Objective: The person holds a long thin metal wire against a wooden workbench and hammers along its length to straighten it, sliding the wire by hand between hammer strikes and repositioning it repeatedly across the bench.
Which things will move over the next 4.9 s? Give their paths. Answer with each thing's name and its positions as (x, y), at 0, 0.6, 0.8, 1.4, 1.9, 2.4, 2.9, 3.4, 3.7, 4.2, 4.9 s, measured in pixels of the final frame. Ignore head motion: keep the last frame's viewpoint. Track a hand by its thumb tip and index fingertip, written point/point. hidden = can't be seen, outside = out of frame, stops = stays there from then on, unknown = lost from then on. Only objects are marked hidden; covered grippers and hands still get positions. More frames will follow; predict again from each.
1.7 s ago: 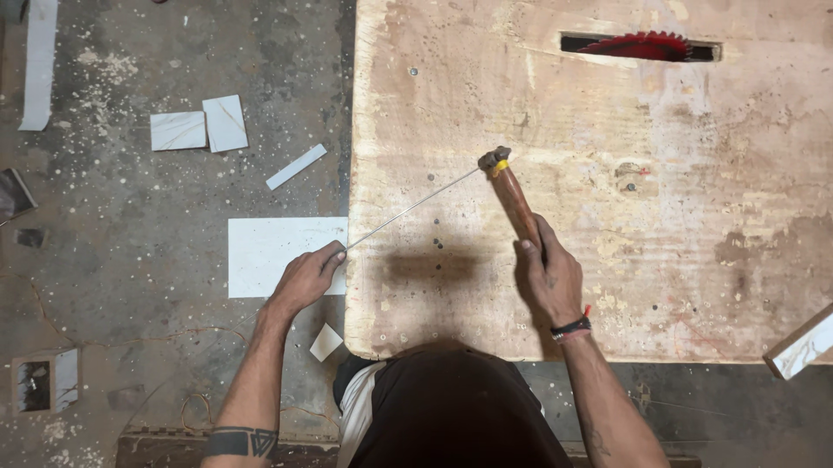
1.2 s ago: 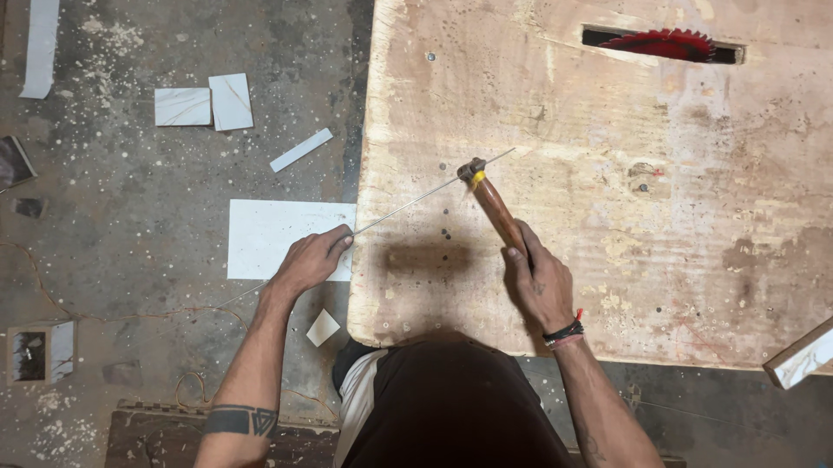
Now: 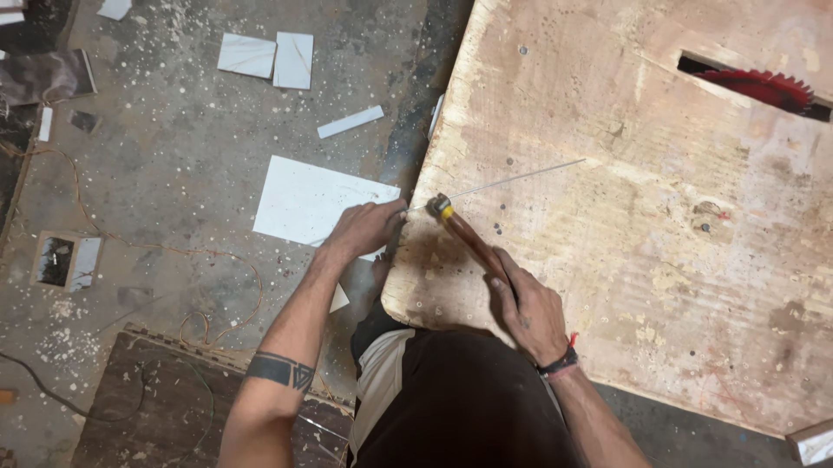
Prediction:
wooden-handled hammer: (478, 247) (523, 233) (512, 236) (574, 215) (589, 214) (520, 234) (483, 243) (488, 244) (533, 235) (587, 218) (571, 226)
long thin metal wire: (368, 224) (363, 226) (362, 226) (359, 223) (359, 224) (362, 225) (363, 226) (364, 225) (361, 224) (358, 222) (355, 210)
left hand: (402, 214)/(404, 214) (395, 215)/(402, 209) (396, 214)/(402, 207) (392, 217)/(397, 208) (391, 216)/(394, 209) (395, 216)/(398, 211) (398, 214)/(403, 205) (395, 217)/(401, 206) (395, 214)/(400, 207) (393, 214)/(396, 206) (387, 205)/(391, 205)
right hand: (496, 283)/(499, 248) (529, 267)/(541, 238) (520, 265)/(529, 235) (571, 250)/(587, 227) (586, 244)/(603, 223) (531, 264)/(538, 238) (500, 275)/(504, 244) (501, 272)/(507, 240) (537, 267)/(550, 235) (582, 251)/(600, 227) (573, 257)/(589, 235)

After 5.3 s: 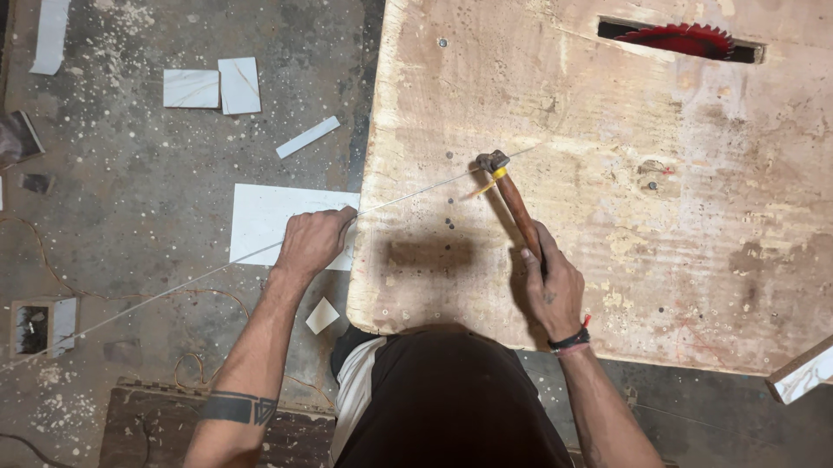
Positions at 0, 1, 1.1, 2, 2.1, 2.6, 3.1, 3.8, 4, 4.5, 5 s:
wooden-handled hammer: (521, 217) (535, 199) (511, 205) (519, 195) (535, 183) (557, 178) (606, 216) (606, 216) (606, 216) (552, 273) (584, 260)
long thin metal wire: (318, 230) (319, 234) (323, 236) (324, 237) (324, 236) (323, 236) (371, 241) (413, 203) (381, 189) (388, 183) (380, 187)
left hand: (346, 218)/(353, 213) (350, 219)/(355, 216) (355, 217)/(359, 216) (355, 221)/(360, 213) (354, 220)/(357, 215) (355, 220)/(356, 215) (404, 229)/(403, 234) (322, 220)/(321, 219) (337, 204)/(338, 200) (344, 199)/(344, 199) (325, 205)/(324, 207)
right hand: (528, 247)/(541, 217) (538, 233)/(553, 206) (519, 238)/(531, 211) (527, 222)/(537, 202) (539, 213)/(551, 190) (561, 210)/(576, 189) (476, 228)/(468, 208) (659, 148)/(648, 139) (625, 160)/(630, 158) (542, 265)/(537, 257) (561, 276)/(554, 266)

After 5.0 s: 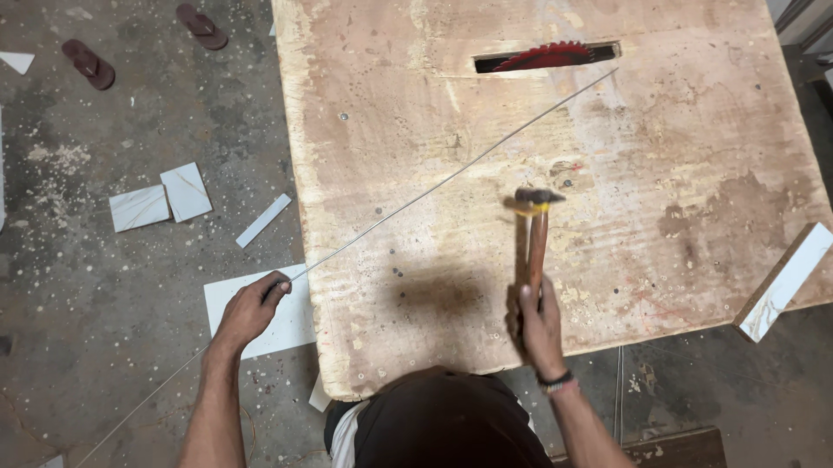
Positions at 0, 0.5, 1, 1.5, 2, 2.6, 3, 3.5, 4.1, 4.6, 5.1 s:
wooden-handled hammer: (536, 266) (526, 191) (533, 193) (538, 192) (537, 197) (496, 225) (475, 239) (441, 259) (409, 276) (395, 285) (449, 248)
left hand: (286, 285)/(287, 287) (286, 285)/(287, 285) (286, 288)/(287, 287) (289, 288)/(288, 287) (293, 285)/(292, 283) (298, 282)/(298, 277) (302, 279)/(304, 277) (308, 276)/(310, 272) (318, 272)/(321, 263) stops
right hand: (524, 287)/(518, 278) (534, 204)/(540, 186) (544, 209)/(551, 193) (544, 215)/(552, 199) (541, 222)/(550, 204) (510, 248)/(514, 227) (493, 264)/(497, 241) (467, 276)/(466, 252) (443, 292)/(438, 265) (431, 303)/(424, 274) (477, 279)/(477, 255)

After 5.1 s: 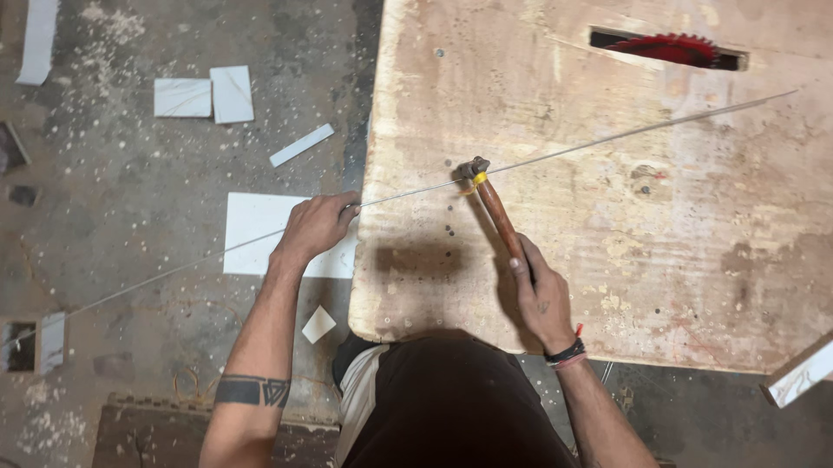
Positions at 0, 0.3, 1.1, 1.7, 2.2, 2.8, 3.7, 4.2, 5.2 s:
wooden-handled hammer: (501, 221) (510, 221) (560, 209) (614, 195) (623, 211) (624, 260) (595, 249) (577, 248) (567, 240)
left hand: (356, 209)/(360, 200) (356, 209)/(358, 202) (348, 208)/(347, 201) (344, 207)/(340, 200) (337, 216)/(334, 214) (327, 215)/(324, 208) (326, 216)/(324, 208) (328, 217)/(327, 210) (335, 217)/(332, 211)
right hand: (516, 260)/(519, 236) (521, 255)/(529, 230) (564, 240)/(574, 222) (607, 225)/(618, 212) (615, 238)/(616, 222) (615, 284)/(628, 267) (596, 279)/(607, 263) (585, 277)/(595, 260) (568, 274)/(579, 254)

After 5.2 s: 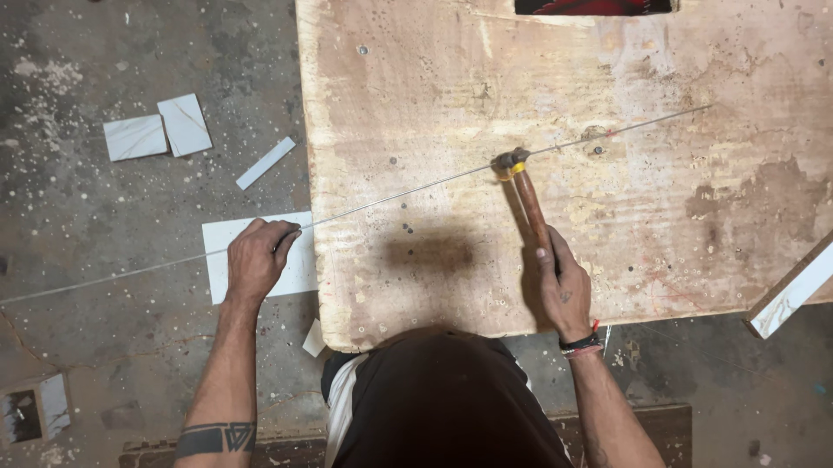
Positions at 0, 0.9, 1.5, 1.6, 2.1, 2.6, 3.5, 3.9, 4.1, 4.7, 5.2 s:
wooden-handled hammer: (535, 216) (483, 224) (432, 238) (421, 241) (431, 243) (513, 229) (589, 202) (583, 205) stops
left hand: (298, 235)/(294, 230) (303, 233)/(301, 226) (310, 228)/(309, 224) (312, 228)/(311, 226) (309, 228)/(307, 224) (296, 231)/(292, 226) (289, 233)/(285, 227) (280, 233)/(275, 228) stops
right hand: (541, 249)/(550, 227) (495, 254)/(497, 229) (452, 265)/(451, 235) (445, 265)/(443, 237) (450, 268)/(449, 239) (522, 260)/(529, 236) (582, 232)/(591, 212) (580, 238)/(589, 217) (581, 243)/(587, 225) (579, 240)/(587, 222) (577, 237)/(588, 218)

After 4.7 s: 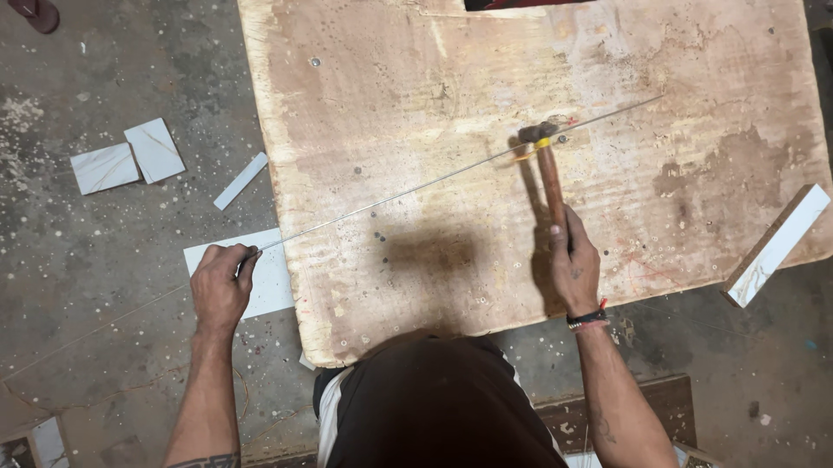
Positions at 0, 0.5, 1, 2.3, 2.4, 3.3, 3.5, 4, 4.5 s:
wooden-handled hammer: (553, 196) (552, 198) (497, 223) (457, 228) (442, 234) (469, 227) (446, 239) (436, 239) (458, 226)
long thin metal wire: (316, 227) (317, 228) (318, 229) (333, 222) (336, 221) stops
left hand: (256, 257)/(250, 252) (258, 256)/(252, 255) (263, 255)/(259, 253) (285, 245)/(287, 241) (287, 244)/(290, 240) (289, 253)/(289, 249) stops
right hand: (556, 229)/(564, 210) (553, 227)/(563, 207) (510, 251)/(516, 227) (473, 255)/(476, 231) (462, 261)/(462, 237) (482, 257)/(485, 230) (464, 265)/(464, 237) (458, 266)/(458, 239) (478, 253)/(480, 228)

